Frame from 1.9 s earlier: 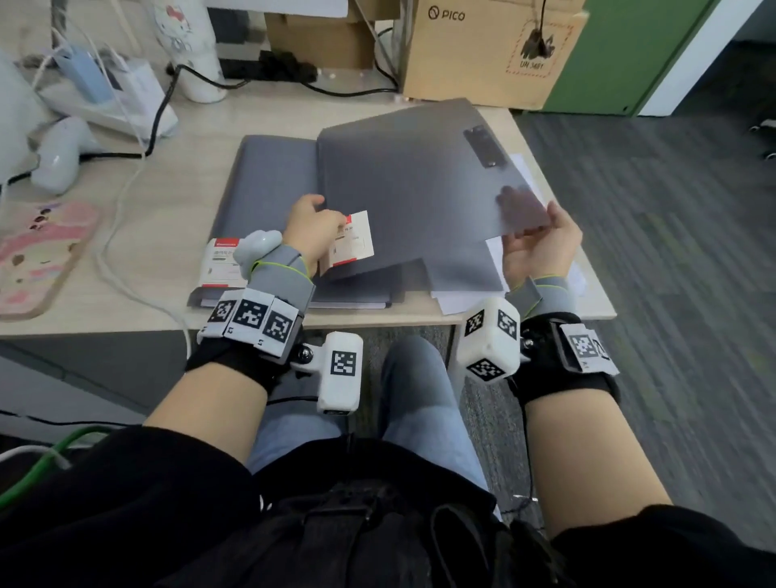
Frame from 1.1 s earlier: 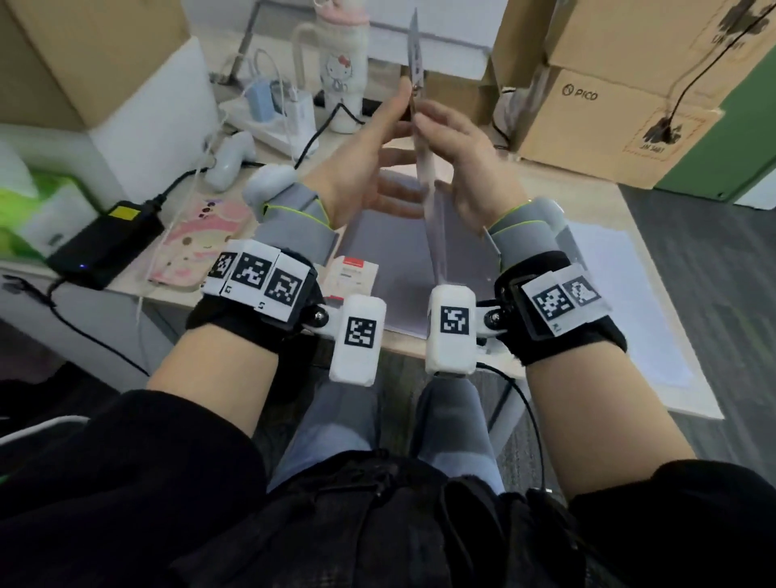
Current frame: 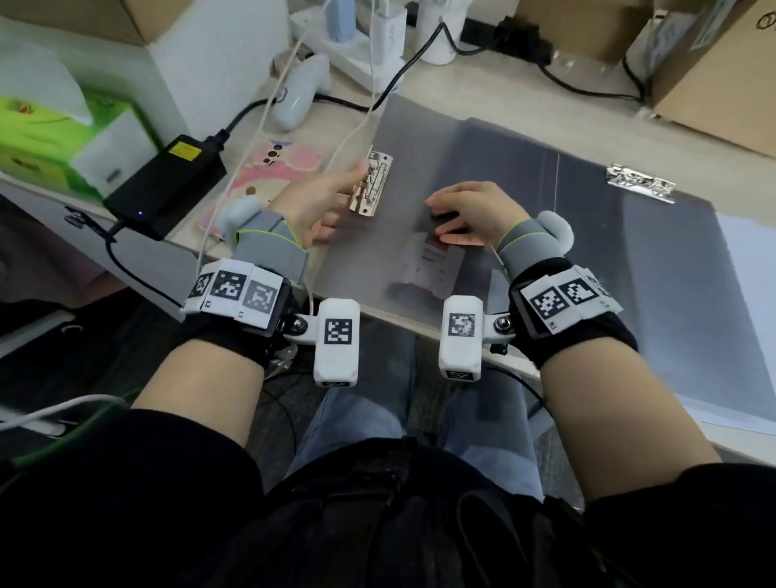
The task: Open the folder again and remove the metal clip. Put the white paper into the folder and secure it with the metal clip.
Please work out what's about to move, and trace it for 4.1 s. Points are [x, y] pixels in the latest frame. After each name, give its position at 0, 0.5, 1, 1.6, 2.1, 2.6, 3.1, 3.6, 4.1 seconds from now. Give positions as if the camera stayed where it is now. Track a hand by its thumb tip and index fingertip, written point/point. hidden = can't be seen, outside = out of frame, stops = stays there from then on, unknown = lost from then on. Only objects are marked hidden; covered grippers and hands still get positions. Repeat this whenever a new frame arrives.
gray plastic folder with metal clips: [533, 242] [542, 234] [551, 254] stops
white paper sheets: [746, 303] [746, 303] [746, 303] [746, 303] [746, 303] [746, 303] [746, 303] [711, 310] [721, 308]
left hand: [368, 172]/[372, 196] [391, 136]/[410, 125] [559, 173]/[565, 168] [604, 169]/[609, 168] [679, 162]/[686, 170] [639, 175]/[671, 177] [656, 258]/[691, 260] [665, 321]/[685, 305] [670, 322]/[685, 304]
right hand: [428, 199]/[427, 197] [452, 187]/[449, 191] [610, 200]/[627, 204] [617, 214]/[635, 224] [619, 214]/[638, 225] [648, 223]/[666, 227] [691, 291]/[733, 285] [742, 361]/outside [754, 363]/outside

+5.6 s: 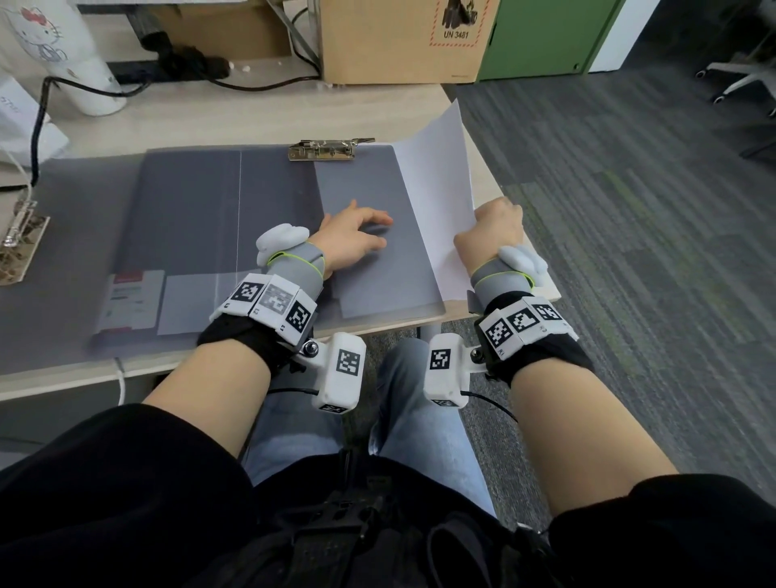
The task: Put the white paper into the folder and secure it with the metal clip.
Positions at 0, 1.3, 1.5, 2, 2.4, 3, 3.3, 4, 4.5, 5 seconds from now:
white paper sheets: [436, 206] [401, 38] [379, 23] [341, 58] [319, 58] [324, 62] [332, 80] [347, 220] [353, 238] [351, 241]
left hand: [378, 244]/[390, 224] [316, 136]/[307, 88] [278, 131]/[276, 90] [216, 63]/[208, 16] [216, 67]/[212, 63] [256, 87]/[231, 40] [251, 92]/[229, 87] [246, 190]/[258, 171] [256, 202]/[260, 188] [262, 204]/[265, 202]
right hand: [470, 236]/[468, 235] [491, 154]/[496, 132] [439, 162]/[440, 132] [398, 130]/[403, 110] [383, 113]/[393, 99] [370, 83]/[370, 88] [394, 90]/[389, 84] [407, 191]/[402, 176] [409, 204]/[407, 187] [408, 204]/[403, 193]

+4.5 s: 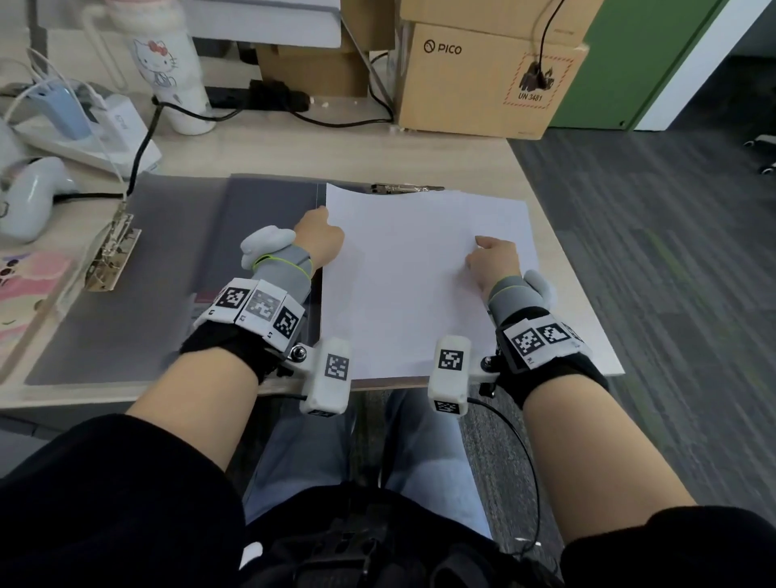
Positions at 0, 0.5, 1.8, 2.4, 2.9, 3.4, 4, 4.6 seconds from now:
white paper sheets: [406, 276] [403, 274] [392, 254] [377, 239] [383, 240] [380, 239] [391, 244] [422, 298]
white paper sheet: [512, 242] [512, 242] [512, 242] [512, 242] [512, 242] [512, 242] [512, 242] [500, 257]
left hand: [330, 238]/[332, 223] [335, 240]/[337, 238] [346, 233]/[366, 205] [366, 222]/[374, 206] [364, 222]/[375, 206] [364, 224]/[376, 206] [371, 246]/[373, 214] [430, 291]/[438, 269]
right hand: [473, 257]/[471, 239] [472, 256]/[465, 243] [432, 229]/[427, 224] [397, 159]/[384, 175] [383, 171]/[396, 169] [367, 181]/[391, 163] [385, 198]/[409, 170] [477, 265]/[497, 249]

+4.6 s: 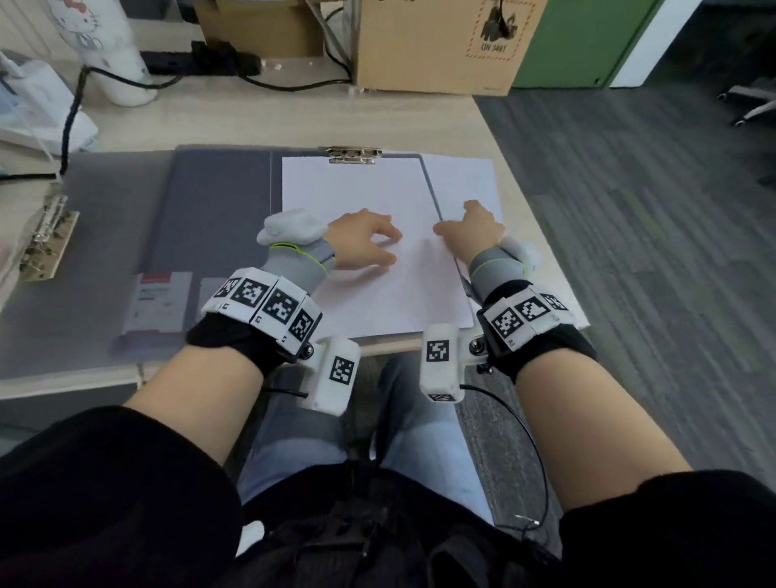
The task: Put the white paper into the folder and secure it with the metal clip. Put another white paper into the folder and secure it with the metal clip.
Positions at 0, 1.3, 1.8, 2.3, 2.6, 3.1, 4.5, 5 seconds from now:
gray plastic folder with metal clips: [264, 242] [264, 242] [264, 242] [339, 246] [345, 239] [361, 228] [366, 225] [366, 225]
white paper sheet: [467, 218] [410, 50] [315, 102] [250, 210] [249, 222] [267, 230] [264, 240] [260, 240]
left hand: [391, 256]/[400, 233] [316, 119]/[315, 133] [205, 186]/[216, 178] [44, 276]/[30, 275] [108, 259]/[114, 259] [171, 266]/[164, 245] [176, 263]/[173, 208] [149, 209]/[164, 211]
right hand: [440, 226]/[461, 209] [482, 153]/[491, 163] [353, 174]/[355, 165] [279, 229]/[295, 213] [272, 232]/[303, 220] [297, 235]/[316, 228] [202, 269]/[206, 207] [203, 269]/[205, 210]

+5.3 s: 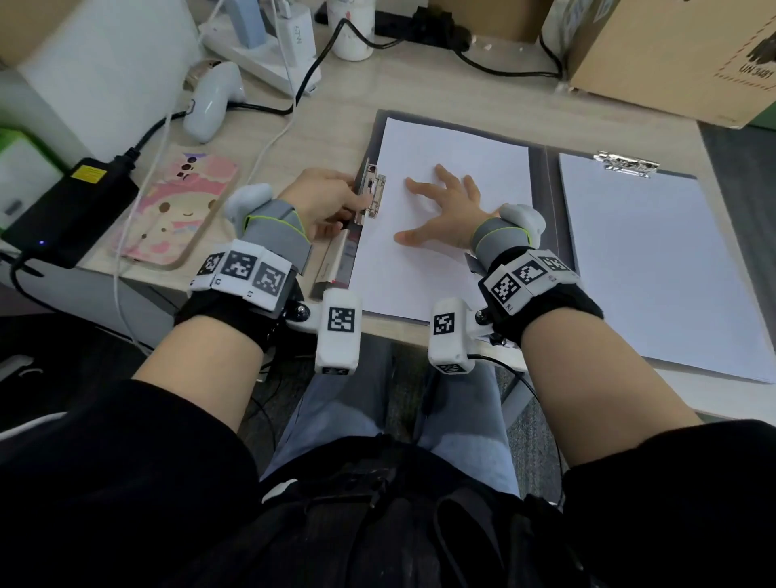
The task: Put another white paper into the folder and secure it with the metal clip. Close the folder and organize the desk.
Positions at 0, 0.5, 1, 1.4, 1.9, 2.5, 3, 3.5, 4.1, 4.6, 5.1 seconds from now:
gray plastic folder with metal clips: [552, 236] [552, 236] [562, 248] [543, 241] [635, 203] [641, 267] [640, 238] [484, 196] [461, 206] [562, 200] [592, 201]
gray plastic folder with red and white label: [537, 303] [537, 303] [537, 303] [537, 303] [537, 303] [537, 303] [537, 303] [537, 303] [469, 297] [618, 250] [674, 235]
white paper sheet: [446, 221] [446, 219] [464, 241] [468, 196] hidden hidden hidden hidden hidden hidden hidden
left hand: [371, 202]/[364, 185] [369, 211]/[355, 216] [395, 263]/[388, 251] [382, 148]/[371, 112] [731, 169]/outside [641, 292]/[607, 271] [637, 269]/[627, 258] [436, 212]/[428, 212] [387, 237]/[375, 252] [494, 225]/[483, 232] [532, 218]/[523, 225]
right hand: [397, 236]/[409, 180] [396, 234]/[414, 185] [391, 247]/[402, 211] [434, 205]/[434, 186] outside outside outside [589, 284]/[594, 278] [547, 274]/[553, 275] [643, 268]/[645, 277] [684, 254]/[686, 266]

